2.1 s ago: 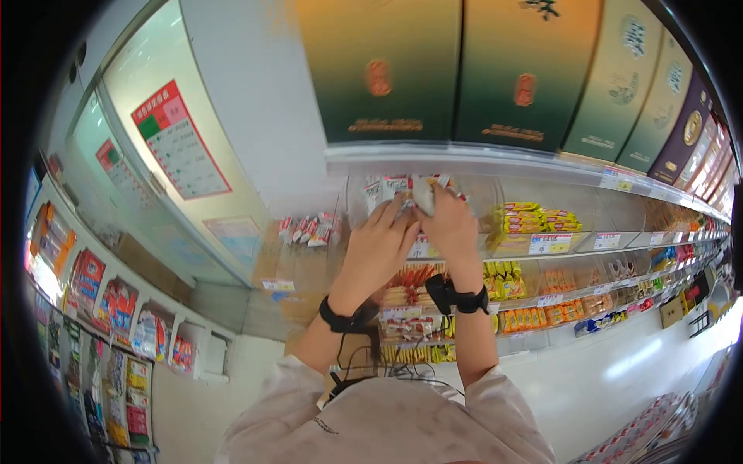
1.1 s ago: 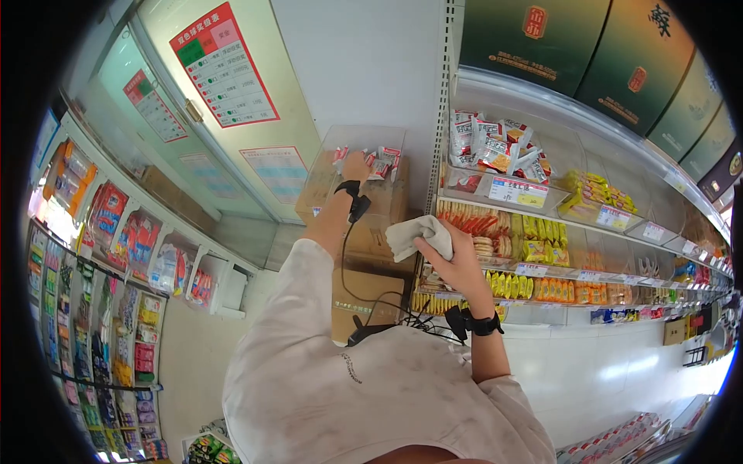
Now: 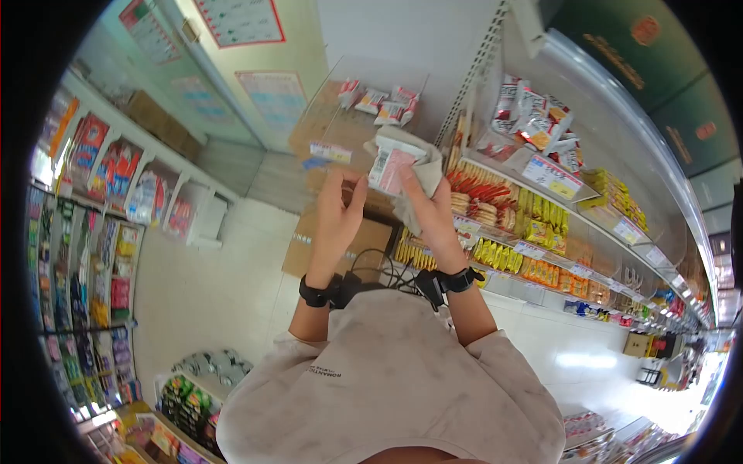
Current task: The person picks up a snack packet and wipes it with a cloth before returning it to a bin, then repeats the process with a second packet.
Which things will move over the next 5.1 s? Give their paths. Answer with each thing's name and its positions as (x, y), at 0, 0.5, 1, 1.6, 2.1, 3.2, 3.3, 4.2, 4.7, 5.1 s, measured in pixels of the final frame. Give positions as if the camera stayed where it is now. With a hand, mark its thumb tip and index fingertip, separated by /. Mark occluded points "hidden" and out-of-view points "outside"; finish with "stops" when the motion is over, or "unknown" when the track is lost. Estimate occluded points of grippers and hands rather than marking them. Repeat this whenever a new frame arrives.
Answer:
light gray cloth: (420, 172) (385, 184) (424, 193) (446, 212) (458, 196) (432, 204) (437, 211) (466, 195) (456, 203) (458, 194)
red and white snack packet: (394, 166) hidden hidden (412, 194) (412, 178) (402, 187) (397, 177) (434, 177) (425, 191) (439, 180)
left hand: (363, 184)/(360, 181) (372, 173)/(385, 165) (405, 192)/(412, 180) (395, 185)/(405, 175) (413, 185)/(407, 165) (413, 178)/(410, 162) (406, 174)/(397, 154) (425, 195)/(416, 169) (428, 198)/(434, 166) (437, 198)/(439, 165)
right hand: (404, 172)/(402, 164) (378, 217)/(380, 168) (423, 178)/(415, 174) (437, 197)/(431, 191) (464, 189)/(455, 184) (447, 222)/(445, 196) (445, 216)/(447, 193) (469, 188)/(461, 178) (455, 192)/(444, 184) (462, 186)/(454, 175)

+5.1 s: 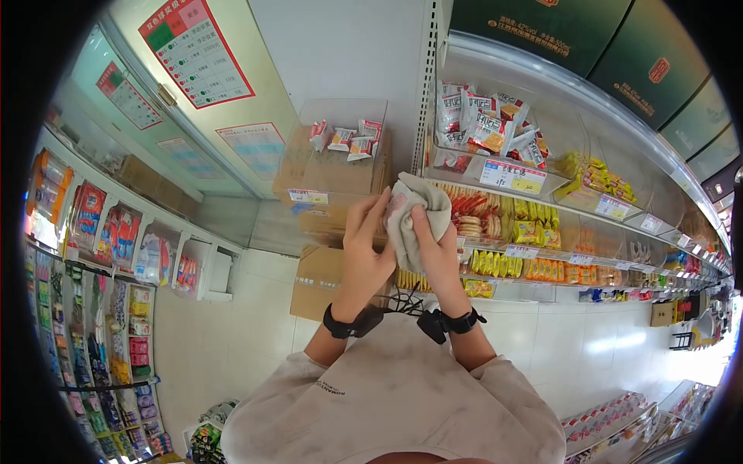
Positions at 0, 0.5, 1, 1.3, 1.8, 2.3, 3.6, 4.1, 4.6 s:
light gray cloth: (418, 216) (435, 222) (445, 219) (419, 234) (437, 226) (433, 246) (578, 261) (590, 219) (547, 163)
red and white snack packet: (396, 206) (395, 217) (408, 222) (395, 205) (399, 212) (411, 217) (518, 240) (540, 202) (536, 179)
left hand: (397, 224)/(390, 192) (385, 223)/(383, 204) (389, 220)/(377, 197) (379, 213)/(396, 206) (388, 216)/(393, 191) (395, 219)/(399, 203) (519, 255)/(532, 227) (546, 243)/(563, 219) (528, 161)/(531, 141)
right hand: (418, 207)/(413, 198) (428, 204)/(429, 192) (432, 207)/(429, 202) (412, 231)/(411, 204) (436, 215)/(431, 204) (423, 234)/(424, 218) (569, 250)/(567, 235) (575, 223)/(579, 195) (540, 165)/(546, 150)

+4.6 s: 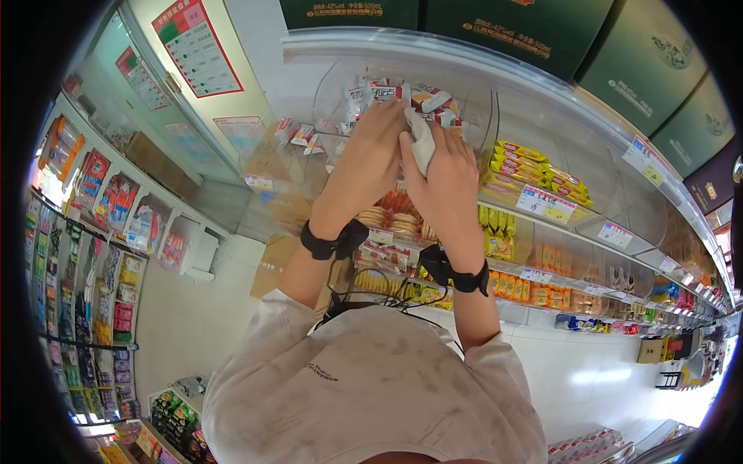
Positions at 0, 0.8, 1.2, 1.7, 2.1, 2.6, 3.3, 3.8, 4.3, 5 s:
light gray cloth: (419, 139) (424, 142) (448, 162) (349, 202) (343, 221) (285, 203) (313, 194) (318, 195) (293, 184) (300, 179)
red and white snack packet: (420, 161) (426, 129) stops
red and white snack packet: (317, 143) (317, 143) (317, 143) (317, 143) (317, 143) (317, 143) (322, 145) (274, 148) (261, 184) (267, 182)
left hand: (403, 140)/(408, 119) (282, 267)/(256, 255) (205, 258)/(188, 243) (154, 254)/(148, 245) (193, 209)/(192, 206) (305, 138)/(303, 130) (325, 156)/(320, 144) (278, 152)/(271, 141) (247, 176)/(261, 180) (257, 177)/(265, 178)
right hand: (405, 140)/(422, 126) (407, 141)/(424, 131) (435, 142)/(459, 136) (323, 183)/(377, 169) (343, 210)/(366, 197) (277, 201)/(286, 194) (306, 192)/(313, 186) (318, 182)/(321, 180) (284, 175)/(287, 170) (292, 175)/(301, 164)

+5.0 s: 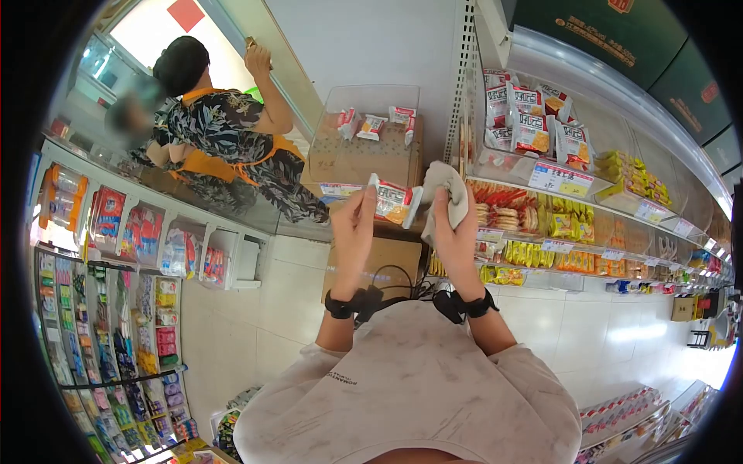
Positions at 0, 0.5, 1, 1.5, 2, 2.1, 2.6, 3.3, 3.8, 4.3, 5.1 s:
light gray cloth: (446, 197) (415, 224) (431, 204) (424, 201) (420, 212) (416, 214) (396, 231) (354, 254) (339, 272) (470, 263) (595, 269)
red and white snack packet: (395, 202) (388, 217) (395, 201) (404, 196) (402, 208) (397, 209) (355, 219) (335, 244) (332, 260) (421, 249) (558, 252)
left hand: (378, 196)/(382, 194) (384, 201)/(387, 196) (386, 193)/(376, 177) (410, 208)/(414, 204) (411, 220)/(409, 198) (397, 218)/(404, 199) (327, 212)/(352, 197) (325, 242)/(336, 231) (307, 241)/(337, 229) (415, 235)/(436, 228) (553, 235)/(553, 237)
right hand: (436, 193)/(439, 178) (398, 225)/(395, 213) (418, 201)/(419, 185) (415, 202)/(409, 183) (414, 204)/(407, 177) (406, 214)/(399, 180) (396, 221)/(387, 195) (343, 248)/(341, 229) (333, 272)/(333, 238) (456, 254)/(452, 240) (591, 260)/(592, 258)

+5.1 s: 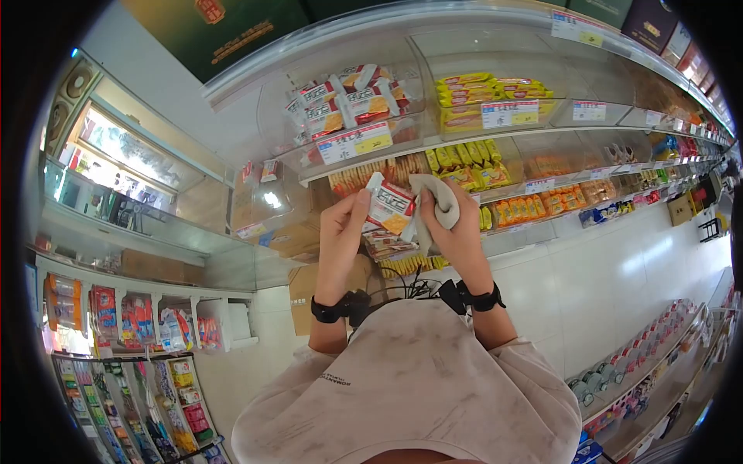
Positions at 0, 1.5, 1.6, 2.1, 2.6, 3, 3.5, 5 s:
light gray cloth: (435, 205) (465, 198) (467, 196) (407, 189) (324, 134) (291, 146) (279, 137) (318, 229)
red and white snack packet: (390, 208) (436, 204) (440, 209) (385, 178) (287, 129) (273, 119) stops
left hand: (361, 195)/(377, 196) (426, 220)/(418, 194) (430, 229)/(426, 204) (395, 196)/(377, 173) (292, 151)/(240, 137) (270, 149)/(254, 128) (249, 196)/(247, 187) (278, 172)/(279, 174)
right hand: (420, 198)/(427, 196) (442, 194)/(438, 181) (446, 189)/(443, 175) (400, 200)/(387, 159) (328, 148)/(301, 113) (298, 157)/(273, 127) (265, 143)/(279, 135) (310, 217)/(311, 212)

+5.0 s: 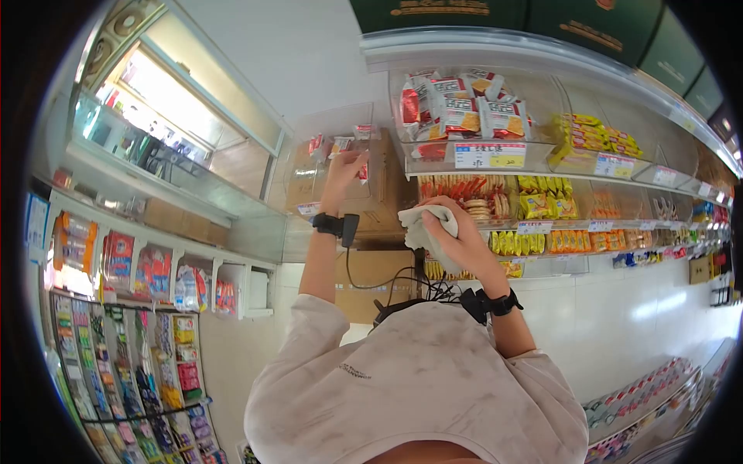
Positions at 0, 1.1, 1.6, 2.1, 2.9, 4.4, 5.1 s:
light gray cloth: (430, 232) (388, 244) (425, 215) (435, 208) (419, 205) (393, 239) (392, 228)
red and white snack packet: (362, 169) (359, 224) (389, 225) (402, 210) (386, 205) (355, 240) (366, 223)
left hand: (365, 154)/(361, 156) (335, 212)/(345, 209) (367, 218)/(373, 211) (399, 228)/(377, 196) (382, 221)/(365, 198) (332, 229)/(341, 224) (340, 228)/(339, 218)
right hand: (426, 218)/(423, 212) (371, 242)/(371, 220) (427, 208)/(428, 198) (431, 194)/(425, 189) (405, 208)/(412, 179) (369, 247)/(367, 223) (374, 230)/(376, 205)

